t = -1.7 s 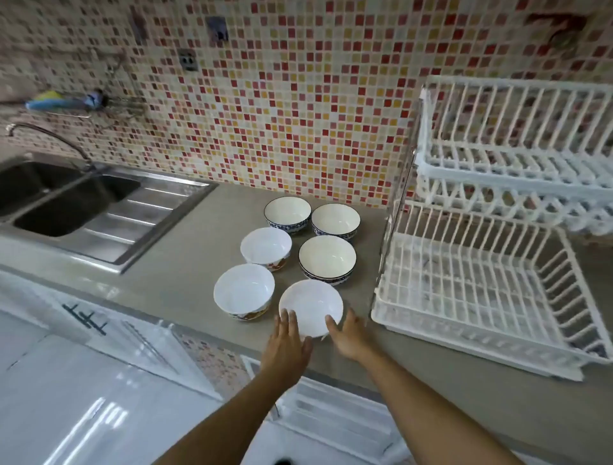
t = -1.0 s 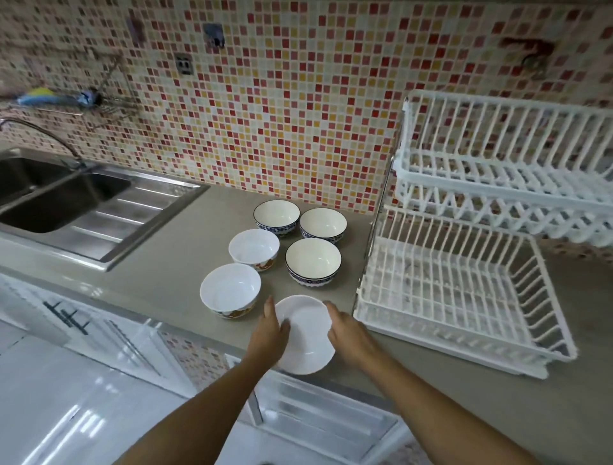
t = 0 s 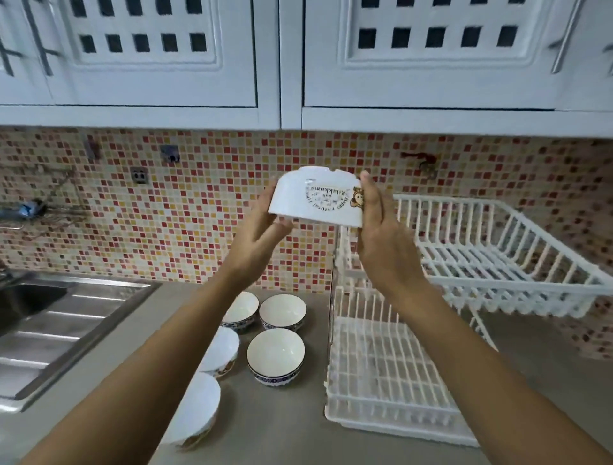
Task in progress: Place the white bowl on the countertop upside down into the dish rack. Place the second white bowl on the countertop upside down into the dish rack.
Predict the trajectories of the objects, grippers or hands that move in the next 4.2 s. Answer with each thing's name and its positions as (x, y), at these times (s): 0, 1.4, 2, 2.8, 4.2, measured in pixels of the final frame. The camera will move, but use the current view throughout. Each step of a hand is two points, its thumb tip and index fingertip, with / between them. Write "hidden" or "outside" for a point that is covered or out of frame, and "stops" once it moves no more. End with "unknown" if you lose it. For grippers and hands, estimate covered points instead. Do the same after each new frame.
white bowl with bear print and lettering: (317, 197) (395, 238) (397, 239) (393, 246) (393, 246)
white bowl with green cartoon print: (193, 410) (193, 410) (193, 410) (193, 410) (233, 223)
left hand: (299, 217)/(296, 180) (385, 252)/(381, 223) (386, 239)/(386, 204) (179, 299)/(168, 286) (204, 220)/(204, 213)
right hand: (369, 229)/(370, 177) (406, 254)/(407, 220) (419, 261)/(411, 211) (199, 291)/(214, 272) (260, 219)/(267, 195)

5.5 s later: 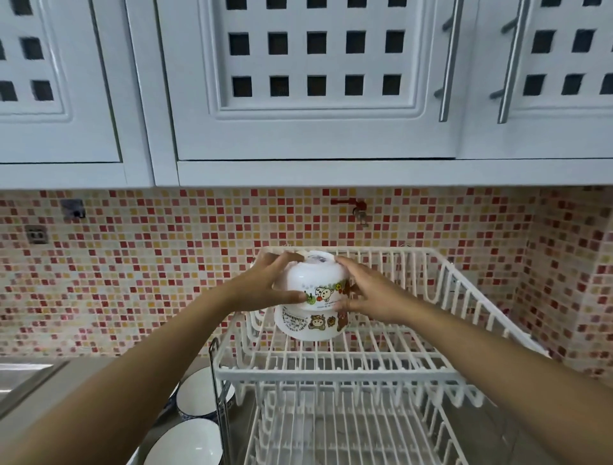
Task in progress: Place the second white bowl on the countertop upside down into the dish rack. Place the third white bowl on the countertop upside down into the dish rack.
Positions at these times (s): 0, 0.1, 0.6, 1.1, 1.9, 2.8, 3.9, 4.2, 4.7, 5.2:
white bowl with green cartoon print: (314, 280) (313, 281) (312, 301) (302, 313) stops
white bowl with brown bear print: outside outside outside outside outside (19, 327) (300, 272) (314, 288) (313, 314) (311, 310)
left hand: (307, 298)/(302, 259) (305, 306)/(299, 268) (304, 299)/(301, 257) (109, 288)/(102, 273) outside (11, 359)/(13, 346) (303, 290)/(302, 244) (310, 328)/(301, 271) (298, 360)/(307, 285) (293, 355)/(305, 283)
right hand: (330, 307)/(333, 254) (329, 309)/(333, 255) (322, 322)/(331, 260) (121, 294)/(142, 258) (121, 440)/(144, 418) (68, 306)/(100, 290) (308, 315)/(297, 221) (322, 330)/(333, 238) (328, 364)/(329, 275) (325, 358)/(329, 270)

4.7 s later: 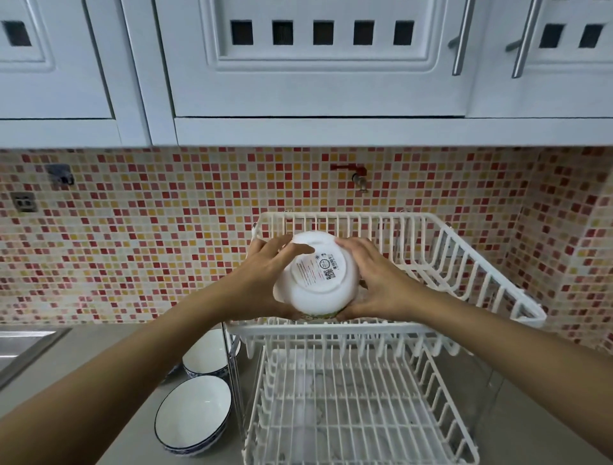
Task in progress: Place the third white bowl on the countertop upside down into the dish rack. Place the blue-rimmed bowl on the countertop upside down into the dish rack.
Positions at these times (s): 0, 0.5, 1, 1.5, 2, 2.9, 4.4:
blue-rimmed bowl with dark patterned band: (193, 414) (193, 414) (193, 414) (193, 414) (193, 414) (120, 374) (447, 204)
left hand: (305, 317)/(312, 247) (300, 313)/(310, 245) (266, 239)/(268, 200) (106, 245)/(101, 234) (137, 386)/(128, 389) (83, 364)/(90, 362) (445, 220)/(423, 190)
right hand: (333, 320)/(334, 237) (331, 315)/(333, 232) (299, 253)/(311, 197) (114, 204)/(155, 186) (196, 365)/(224, 353) (165, 359)/(170, 332) (462, 252)/(450, 172)

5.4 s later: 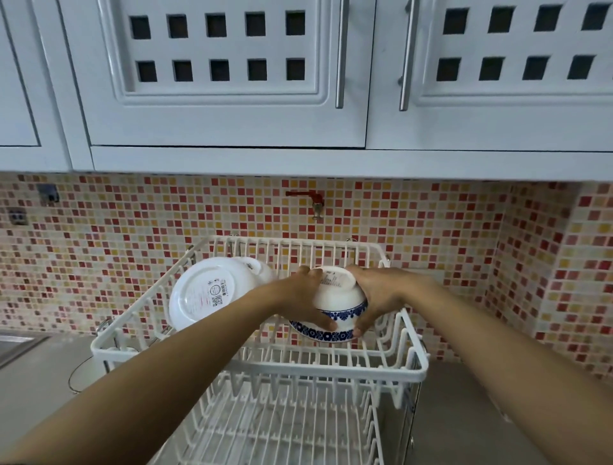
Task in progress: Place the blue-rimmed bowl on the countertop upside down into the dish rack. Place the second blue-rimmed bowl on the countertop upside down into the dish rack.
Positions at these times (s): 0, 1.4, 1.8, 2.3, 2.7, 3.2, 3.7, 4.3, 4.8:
blue-rimmed floral bowl: (107, 372) (107, 372) (107, 372) (107, 372) (106, 371) (71, 369) (10, 272) (37, 204) (173, 192)
left hand: (336, 326)/(324, 268) (105, 235)/(107, 230) (10, 282)/(13, 282) (50, 363)/(46, 370) (76, 380)/(70, 384) (38, 362)/(41, 362) outside outside/(52, 198) (102, 198)/(181, 157)
right hand: (354, 338)/(339, 275) (123, 231)/(143, 224) (74, 277)/(101, 262) (91, 376)/(112, 381) (106, 375)/(121, 387) (88, 381)/(101, 369) (40, 264)/(51, 248) (90, 224)/(62, 167) (235, 207)/(217, 148)

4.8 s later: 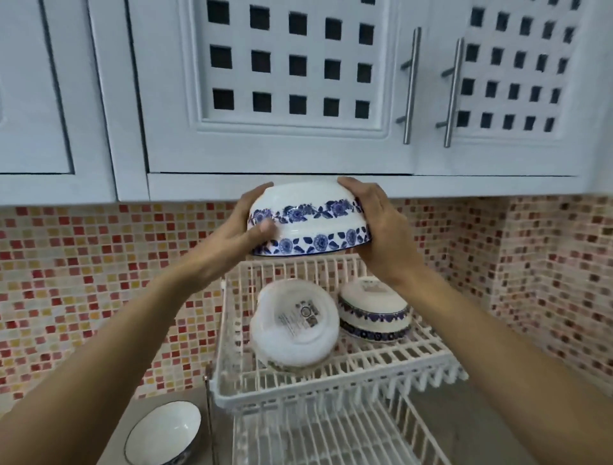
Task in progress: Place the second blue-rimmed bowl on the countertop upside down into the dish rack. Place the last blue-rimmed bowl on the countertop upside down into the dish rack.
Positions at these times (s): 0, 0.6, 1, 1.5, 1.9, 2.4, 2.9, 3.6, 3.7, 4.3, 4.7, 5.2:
blue-rimmed floral bowl: (308, 219) (394, 250) (381, 285) (374, 300) (374, 301) (374, 295) stops
blue-rimmed floral bowl: (164, 434) (164, 434) (164, 434) (164, 434) (164, 434) (164, 434) (164, 434) (169, 436) (171, 437) (91, 359) (21, 308) (199, 227)
left hand: (283, 229)/(286, 185) (416, 272)/(382, 232) (398, 306)/(370, 261) (394, 322)/(363, 275) (383, 310)/(363, 260) (200, 245)/(188, 250) (18, 356)/(11, 380) (134, 452)/(119, 462) outside (31, 358)/(37, 353) outside (127, 177)/(186, 201)
right hand: (343, 229)/(348, 177) (427, 287)/(406, 217) (420, 316)/(394, 245) (415, 333)/(383, 269) (424, 309)/(392, 258) (242, 265)/(236, 252) (105, 335)/(137, 321) (163, 438)/(186, 445) (166, 458)/(178, 457) (117, 377)/(132, 346) (72, 306)/(80, 267) (267, 244)/(251, 181)

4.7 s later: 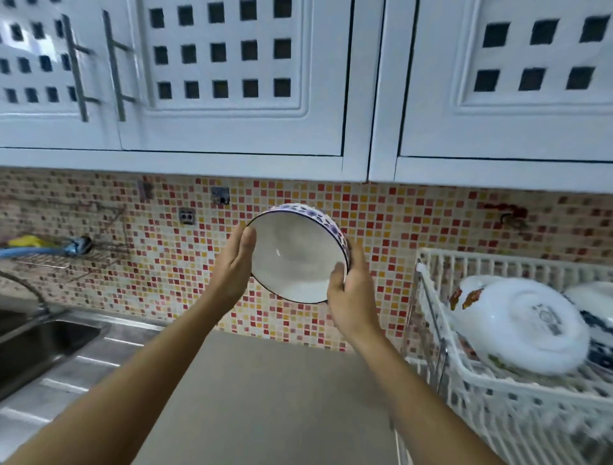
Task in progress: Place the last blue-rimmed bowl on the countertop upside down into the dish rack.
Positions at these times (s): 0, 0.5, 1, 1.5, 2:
blue-rimmed floral bowl: (298, 254) (470, 209) outside outside outside
left hand: (253, 223)/(270, 223) (472, 158)/(484, 183) outside outside outside
right hand: (336, 260)/(341, 231) (554, 235)/(562, 166) outside outside outside

